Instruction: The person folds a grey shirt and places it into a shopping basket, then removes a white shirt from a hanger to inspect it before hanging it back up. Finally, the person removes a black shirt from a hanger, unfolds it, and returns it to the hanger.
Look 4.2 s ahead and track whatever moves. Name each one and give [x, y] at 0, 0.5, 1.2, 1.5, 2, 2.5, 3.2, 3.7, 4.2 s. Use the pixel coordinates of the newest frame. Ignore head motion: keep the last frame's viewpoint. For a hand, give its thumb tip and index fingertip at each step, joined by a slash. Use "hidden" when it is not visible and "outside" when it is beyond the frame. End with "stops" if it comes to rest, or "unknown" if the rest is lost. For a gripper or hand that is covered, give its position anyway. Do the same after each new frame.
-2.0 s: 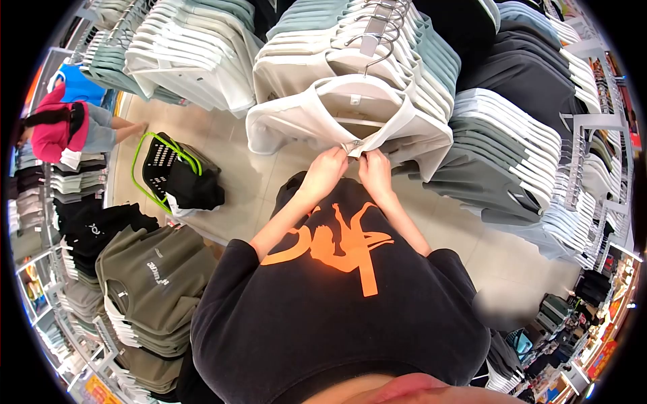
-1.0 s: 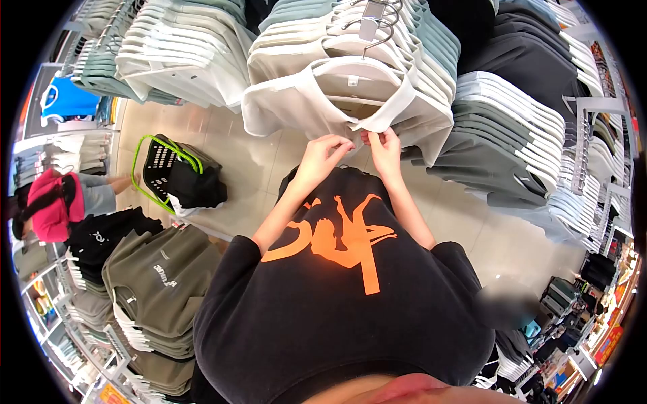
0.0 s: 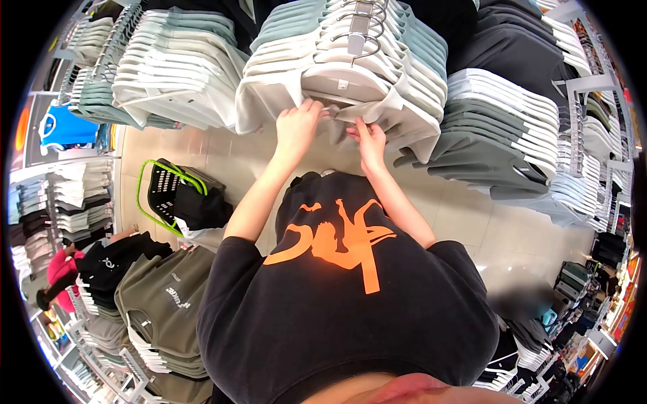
left hand: [322, 114]/[317, 109] [328, 112]/[323, 111] [337, 124]/[336, 125] [340, 127]/[339, 127] [342, 131]/[342, 129] [348, 138]/[346, 129] [341, 126]/[347, 121] [276, 231]/[276, 230] [297, 254]/[296, 253]
right hand: [359, 119]/[354, 121] [360, 127]/[357, 124] [346, 135]/[348, 127] [345, 138]/[347, 132] [352, 139]/[352, 131] [354, 134]/[352, 128] [360, 130]/[363, 122] [353, 178]/[353, 172] [373, 177]/[372, 179]

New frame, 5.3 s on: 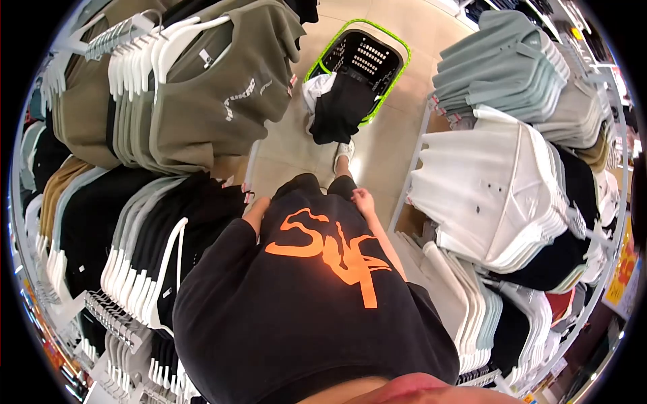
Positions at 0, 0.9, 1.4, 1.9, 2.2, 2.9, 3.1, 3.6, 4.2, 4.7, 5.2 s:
black T-shirt with small white emblem: [341, 109] [344, 106] [346, 111] [354, 84] [357, 80] [422, 88] [424, 86] [433, 98] [368, 90] [353, 79] [403, 81]
left hand: [272, 206]/[271, 205] [334, 120]/[330, 115] [340, 104]/[335, 104] [353, 72]/[351, 72] [402, 68]/[395, 66] [364, 79]/[373, 39] [371, 66]/[382, 42] [380, 41]/[380, 35] [419, 52]/[415, 52] [416, 46]/[412, 31] [361, 30]/[366, 30]
right hand: [354, 191]/[353, 189] [370, 122]/[369, 122] [376, 126]/[374, 126] [368, 113]/[377, 101] [373, 75]/[386, 55] [453, 36]/[453, 34] [469, 38]/[465, 36] [509, 89]/[501, 75] [396, 91]/[424, 84] [403, 77]/[410, 61] [479, 21]/[468, 12]

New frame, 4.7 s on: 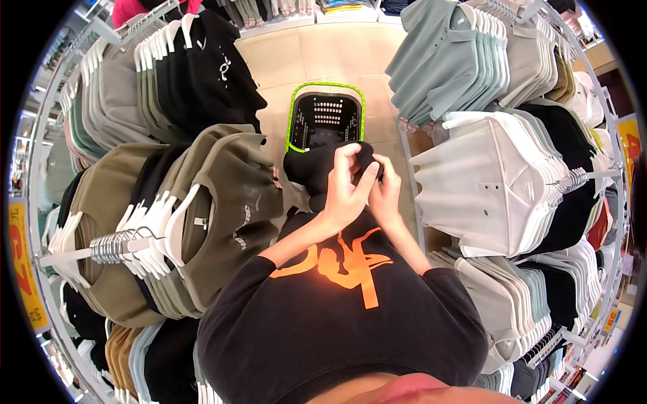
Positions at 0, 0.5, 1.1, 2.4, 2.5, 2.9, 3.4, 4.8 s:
black T-shirt with small white emblem: [329, 170] [370, 149] [369, 139] [435, 387] [426, 398] outside outside outside
left hand: [371, 163]/[361, 146] [314, 135]/[317, 130] [298, 103]/[304, 102] [459, 373]/[459, 372] [452, 386]/[452, 385] outside outside outside
right hand: [372, 173]/[370, 156] [415, 97]/[401, 89] [444, 116]/[435, 112] outside/[416, 403] outside outside outside outside

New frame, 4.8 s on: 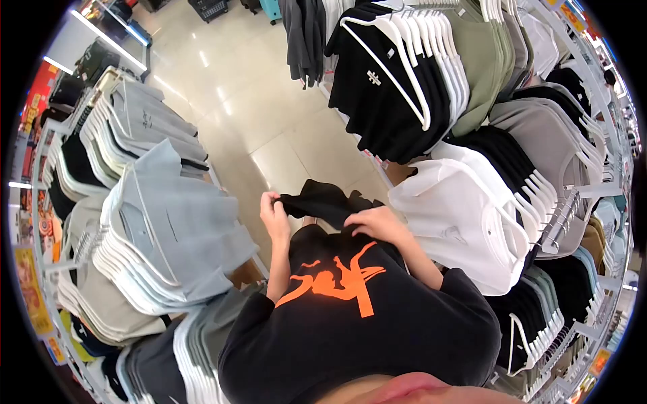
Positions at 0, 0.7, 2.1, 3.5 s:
black T-shirt with small white emblem: [326, 205] [310, 109] [345, 35] [368, 68]
white plastic hanger: [394, 48] [394, 48] [393, 63] [393, 72]
left hand: [277, 203]/[279, 199] [279, 101]/[283, 96] [351, 15]/[351, 15] [390, 36]/[392, 21]
right hand: [356, 233]/[349, 224] [353, 116]/[355, 114] [362, 47]/[366, 51] [389, 134]/[392, 135]

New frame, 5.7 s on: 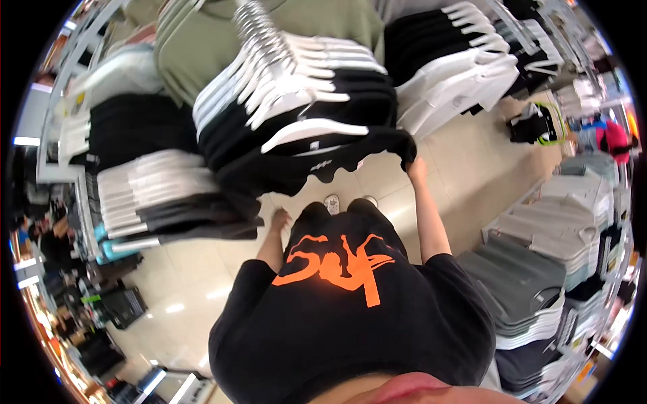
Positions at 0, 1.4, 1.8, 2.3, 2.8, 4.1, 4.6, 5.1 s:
left hand: [286, 212]/[288, 213] [451, 196]/[449, 198] [481, 159]/[478, 161] [492, 154]/[488, 154] [524, 135]/[521, 136] [536, 120]/[531, 115] [536, 115]/[535, 111] [550, 126]/[547, 126]
right hand: [406, 157]/[409, 157] [447, 258]/[443, 259] [489, 225]/[485, 226] [520, 197]/[518, 196] [545, 181]/[543, 181] [553, 148]/[551, 148] [553, 147]/[550, 147] [555, 141]/[553, 140]

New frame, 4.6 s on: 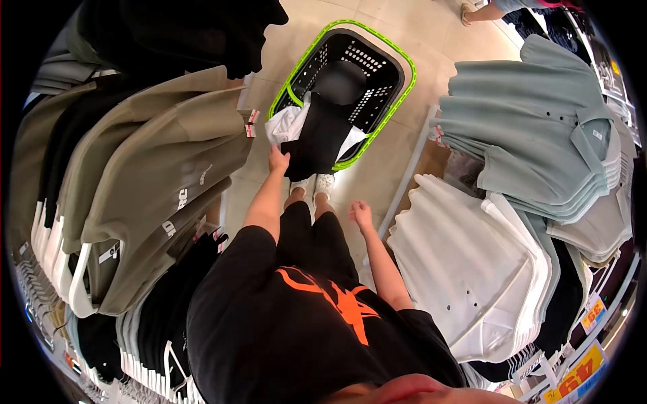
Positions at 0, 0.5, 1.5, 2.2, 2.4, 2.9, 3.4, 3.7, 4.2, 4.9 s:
black T-shirt with dotted white print: [316, 138] [319, 140] [307, 195] [296, 309] [291, 262] [296, 279] [288, 320] [274, 332] [252, 360] [233, 366]
left hand: [287, 151]/[278, 145] [313, 178]/[309, 180] unknown
right hand: [353, 202]/[351, 201] [349, 191]/[347, 185] [375, 261]/[376, 249] outside/[360, 402] [295, 318]/[283, 310] [282, 308]/[273, 308] [291, 353]/[277, 352] [279, 335]/[270, 336] [245, 365]/[239, 367] [221, 387]/[220, 391]

